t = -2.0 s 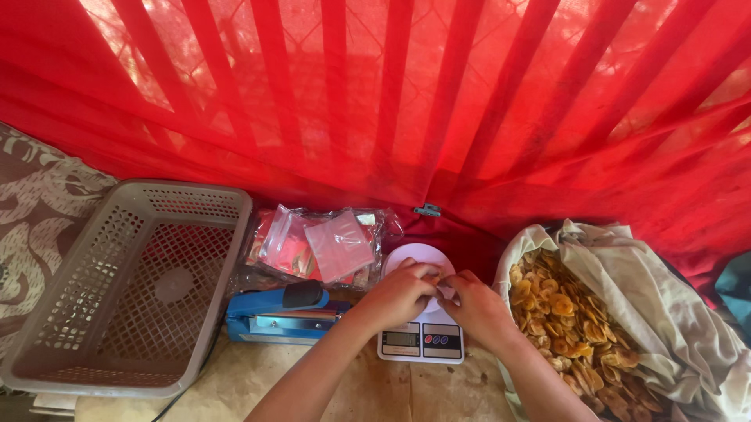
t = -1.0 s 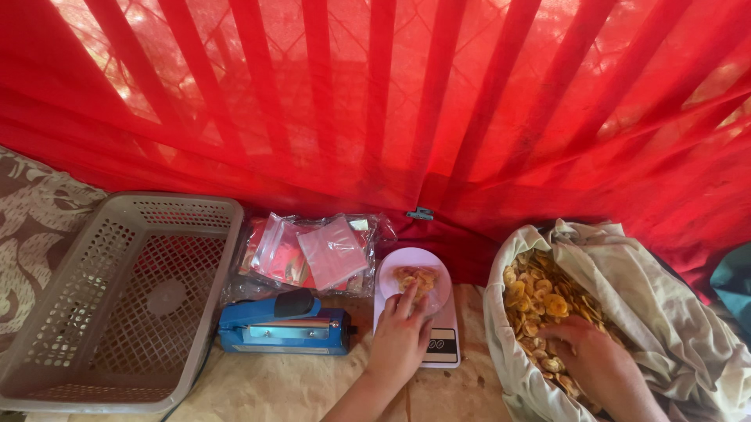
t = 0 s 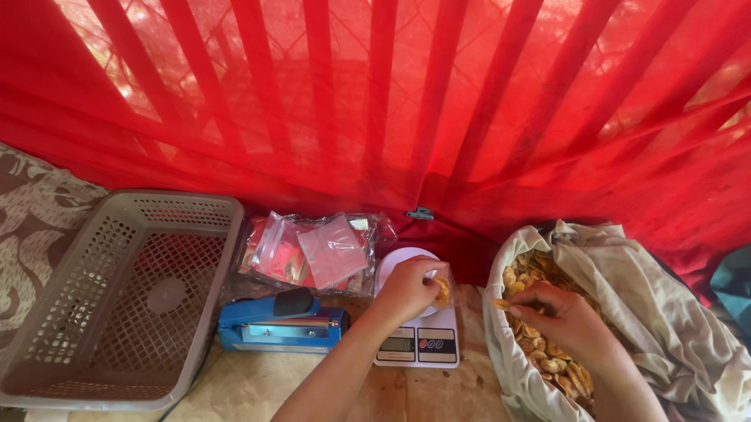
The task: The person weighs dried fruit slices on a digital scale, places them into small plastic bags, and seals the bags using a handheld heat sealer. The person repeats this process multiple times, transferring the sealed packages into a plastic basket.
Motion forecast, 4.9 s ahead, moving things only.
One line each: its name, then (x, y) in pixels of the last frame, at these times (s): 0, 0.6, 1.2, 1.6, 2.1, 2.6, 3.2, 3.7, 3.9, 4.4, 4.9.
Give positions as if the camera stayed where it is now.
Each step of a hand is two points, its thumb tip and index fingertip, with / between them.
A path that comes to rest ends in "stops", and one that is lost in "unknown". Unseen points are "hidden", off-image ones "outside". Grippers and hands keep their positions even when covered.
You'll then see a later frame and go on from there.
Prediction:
clear plastic bag of dried fruit slices: (440, 290) (448, 294) (447, 291) (443, 293) (432, 286) (411, 278) stops
dried fruit slice: (501, 304) (484, 293) hidden hidden hidden hidden hidden hidden hidden hidden hidden
left hand: (434, 282)/(445, 265) (445, 293)/(456, 276) (439, 283)/(448, 264) (436, 285)/(447, 267) (421, 283)/(433, 261) (408, 304)/(422, 295) (398, 312)/(408, 300) (404, 313)/(407, 301) (407, 314)/(405, 305) (396, 323)/(412, 302) (394, 317)/(411, 299)
right hand: (513, 310)/(511, 305) (499, 300)/(494, 287) (553, 348)/(558, 335) (547, 326)/(549, 316) (443, 278)/(440, 265) (480, 290)/(478, 280) (528, 296)/(520, 280) (439, 316)/(423, 294) (438, 312)/(428, 296) (545, 327)/(540, 315) (562, 340)/(564, 333)

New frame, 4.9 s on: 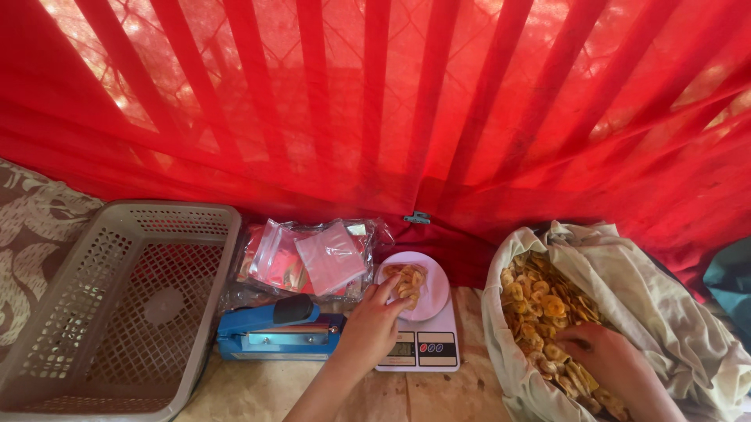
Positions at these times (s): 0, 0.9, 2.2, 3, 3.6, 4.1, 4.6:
clear plastic bag of dried fruit slices: (406, 282) (406, 283) (406, 285) (408, 279) (443, 309) (452, 273) (435, 271)
left hand: (393, 320)/(409, 302) (395, 313)/(407, 293) (394, 315)/(402, 307) (394, 299)/(395, 285) (417, 306)/(414, 300) (436, 264)/(433, 254) (426, 266)/(410, 238)
right hand: (559, 339)/(561, 333) (558, 320)/(564, 305) (505, 315)/(497, 298) (446, 303)/(437, 288) (465, 307)/(461, 299) (495, 265)/(499, 231) (463, 279)/(457, 270)

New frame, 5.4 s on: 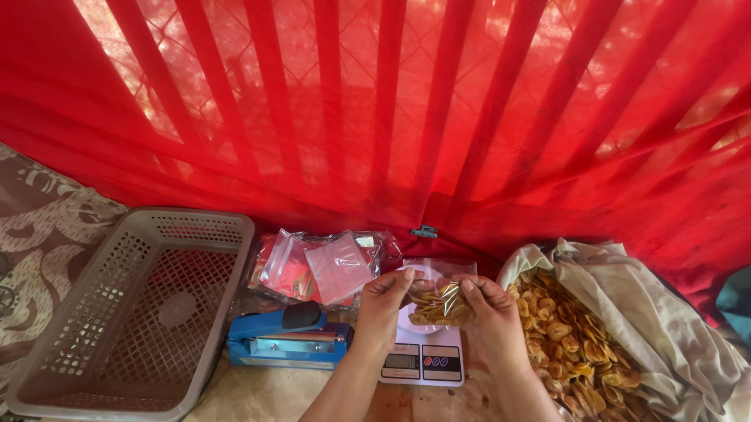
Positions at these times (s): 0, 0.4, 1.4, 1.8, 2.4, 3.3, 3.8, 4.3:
clear plastic bag of dried fruit slices: (439, 298) (432, 310) (427, 309) (423, 310) (303, 350) (292, 347) (294, 350) (287, 351)
left hand: (410, 273)/(421, 278) (420, 293)/(420, 297) (407, 287)/(414, 288) (396, 287)/(406, 288) (301, 371)/(291, 349) (295, 362)/(283, 348) (300, 361)/(279, 344) (298, 360)/(273, 347)
right hand: (468, 286)/(456, 281) (459, 299)/(448, 294) (461, 292)/(447, 281) (449, 286)/(435, 279) (316, 331)/(299, 318) (334, 356)/(302, 350) (331, 352)/(303, 334) (300, 352)/(269, 337)

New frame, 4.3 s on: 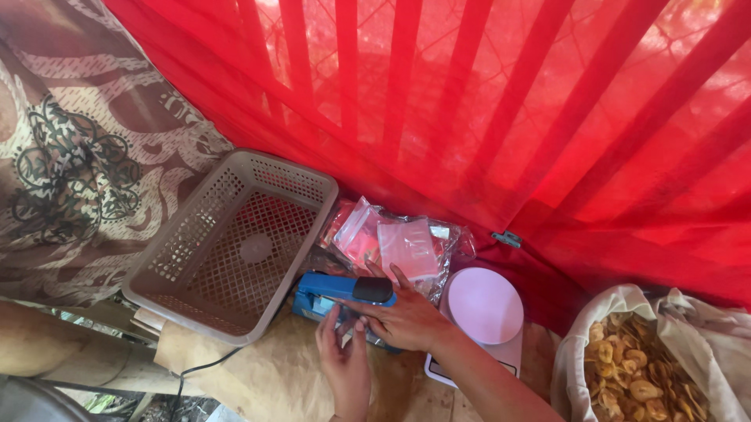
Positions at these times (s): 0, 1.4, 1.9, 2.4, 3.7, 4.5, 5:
clear plastic bag of dried fruit slices: (352, 316) (352, 316) (352, 314) (355, 317) (358, 286) stops
left hand: (359, 328)/(338, 308) (373, 329)/(330, 307) (374, 330)/(328, 309) (374, 330)/(328, 309) (360, 332)/(323, 317) (365, 330)/(345, 314) (367, 331)/(334, 310)
right hand: (365, 322)/(340, 298) (364, 320)/(338, 296) (377, 318)/(350, 299) (397, 318)/(374, 292) (395, 327)/(382, 303) stops

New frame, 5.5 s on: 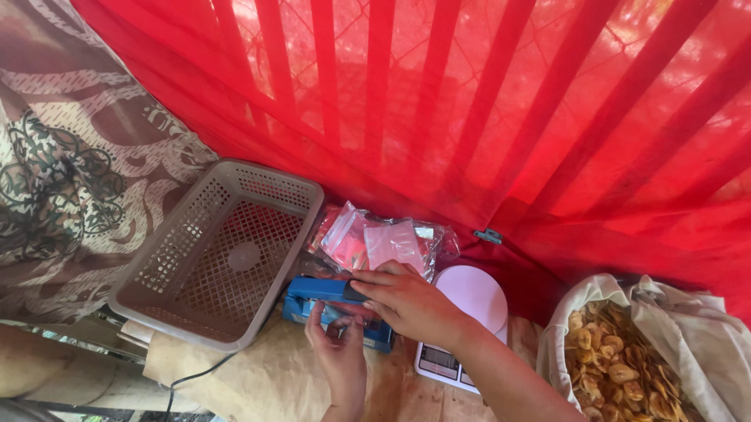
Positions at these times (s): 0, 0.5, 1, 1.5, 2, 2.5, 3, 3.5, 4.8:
clear plastic bag of dried fruit slices: (341, 314) (346, 286) (347, 287) (347, 287) (347, 287) (348, 286) (405, 305) (478, 324) (264, 217)
left hand: (358, 320)/(323, 301) (358, 324)/(316, 305) (344, 326)/(315, 319) (342, 318)/(348, 327) (345, 319)/(354, 329) (349, 320)/(357, 328) (403, 305)/(414, 310) (461, 304)/(454, 279) (254, 189)/(243, 181)
right hand: (374, 310)/(353, 286) (382, 330)/(362, 299) (379, 330)/(368, 304) (378, 328)/(369, 307) (378, 328)/(370, 307) (376, 328)/(365, 306) (422, 329)/(416, 276) (488, 323)/(477, 305) (426, 292)/(423, 274)

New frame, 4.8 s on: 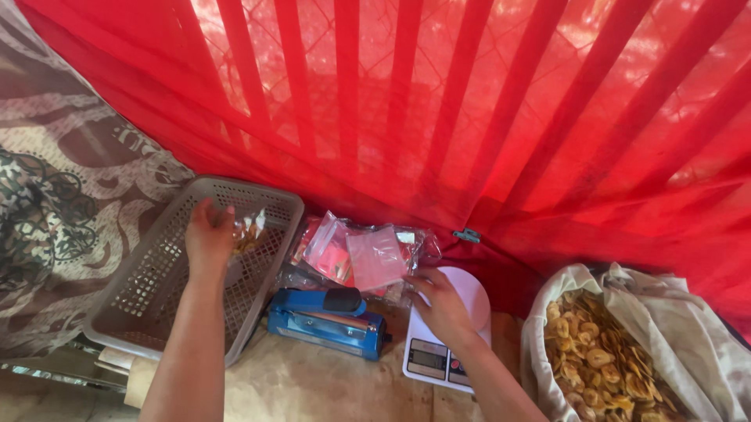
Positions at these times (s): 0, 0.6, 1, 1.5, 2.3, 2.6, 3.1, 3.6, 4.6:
clear plastic bag of dried fruit slices: (245, 232) (224, 239) stops
empty clear plastic bag: hidden hidden (394, 272) (416, 274) (468, 314) (483, 304) (497, 324) (515, 332) (503, 324)
small handful of dried fruit slices: hidden hidden hidden hidden hidden hidden (613, 365) (587, 332) (596, 347)
left hand: (232, 205)/(221, 197) (401, 315)/(403, 288) (379, 277)/(380, 274) (408, 263)/(408, 256) (470, 307)/(464, 320) (470, 317)/(458, 313) (493, 321)/(497, 310) (508, 325)/(515, 313) (494, 317)/(496, 311)
right hand: (411, 296)/(407, 278) (405, 288)/(396, 278) (401, 293)/(393, 280) (420, 292)/(416, 283) (468, 330)/(481, 317) (495, 337)/(485, 322) (598, 363)/(610, 346) (590, 328)/(575, 322) (622, 337)/(611, 332)

